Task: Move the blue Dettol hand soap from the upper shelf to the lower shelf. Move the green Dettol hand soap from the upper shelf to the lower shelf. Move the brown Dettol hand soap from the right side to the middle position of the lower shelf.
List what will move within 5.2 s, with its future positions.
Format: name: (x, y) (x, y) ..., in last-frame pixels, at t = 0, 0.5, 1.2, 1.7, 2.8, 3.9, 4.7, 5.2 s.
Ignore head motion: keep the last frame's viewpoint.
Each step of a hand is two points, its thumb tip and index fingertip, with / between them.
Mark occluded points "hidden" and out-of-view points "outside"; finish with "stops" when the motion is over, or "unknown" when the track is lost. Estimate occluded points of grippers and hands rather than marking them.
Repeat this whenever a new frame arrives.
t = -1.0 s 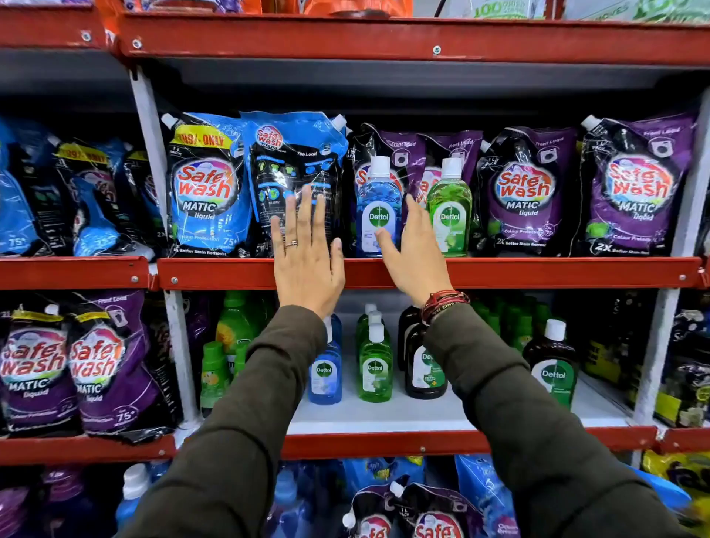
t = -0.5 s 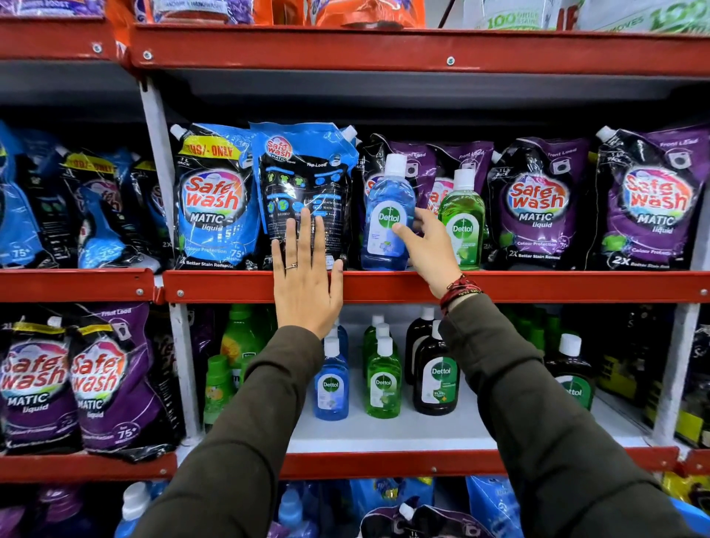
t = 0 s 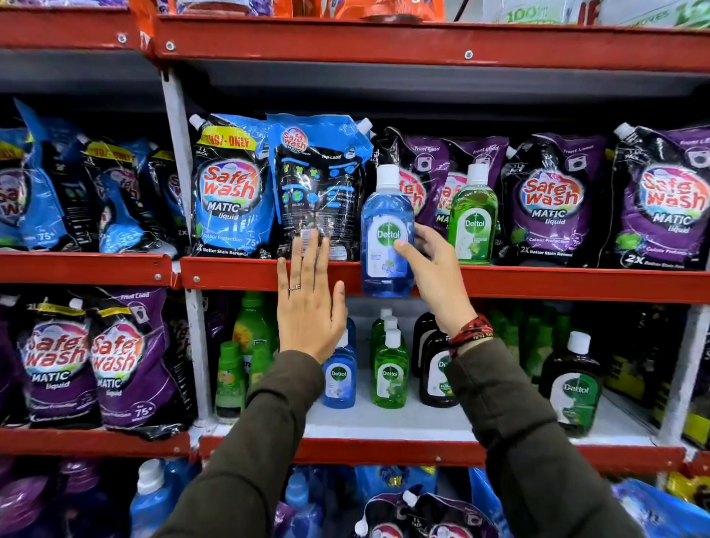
blue Dettol bottle: (387, 238) (350, 364) (338, 391) stops
green Dettol bottle: (473, 220) (473, 220) (473, 220) (473, 220) (476, 207) (398, 386) (394, 394) (394, 394)
left hand: (336, 282)/(320, 239) (314, 399)/(305, 359) (319, 435)/(301, 408) (346, 386)/(329, 348) (407, 283)/(392, 241) (380, 439)/(369, 398) (378, 461)/(371, 430) (378, 459)/(370, 429)
right hand: (393, 237)/(402, 224) (362, 373)/(368, 351) (349, 401)/(356, 382) (394, 358)/(396, 337) (490, 212)/(498, 192) (411, 393)/(414, 370) (444, 387)/(454, 365) (559, 383)/(600, 381)

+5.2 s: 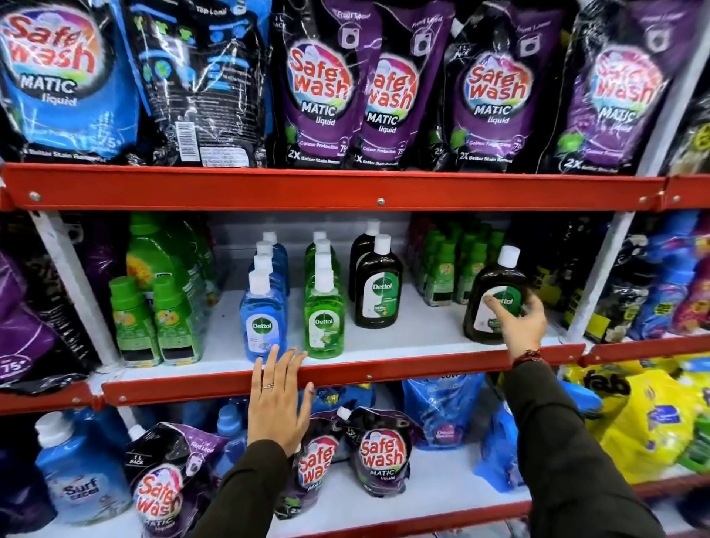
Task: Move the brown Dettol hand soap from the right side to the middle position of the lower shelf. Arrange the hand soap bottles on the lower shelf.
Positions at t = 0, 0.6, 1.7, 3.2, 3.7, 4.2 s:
brown Dettol bottle: (496, 301) (477, 303) (389, 307) stops
left hand: (308, 384)/(301, 356) (310, 384)/(301, 358) (395, 342)/(359, 308) (326, 325)/(301, 313) (339, 333)/(309, 312) (284, 347)/(261, 312)
right hand: (487, 296)/(524, 292) (470, 305)/(481, 296) (412, 318)/(416, 306) (346, 354)/(343, 317) (340, 355)/(341, 314) (329, 364)/(326, 330)

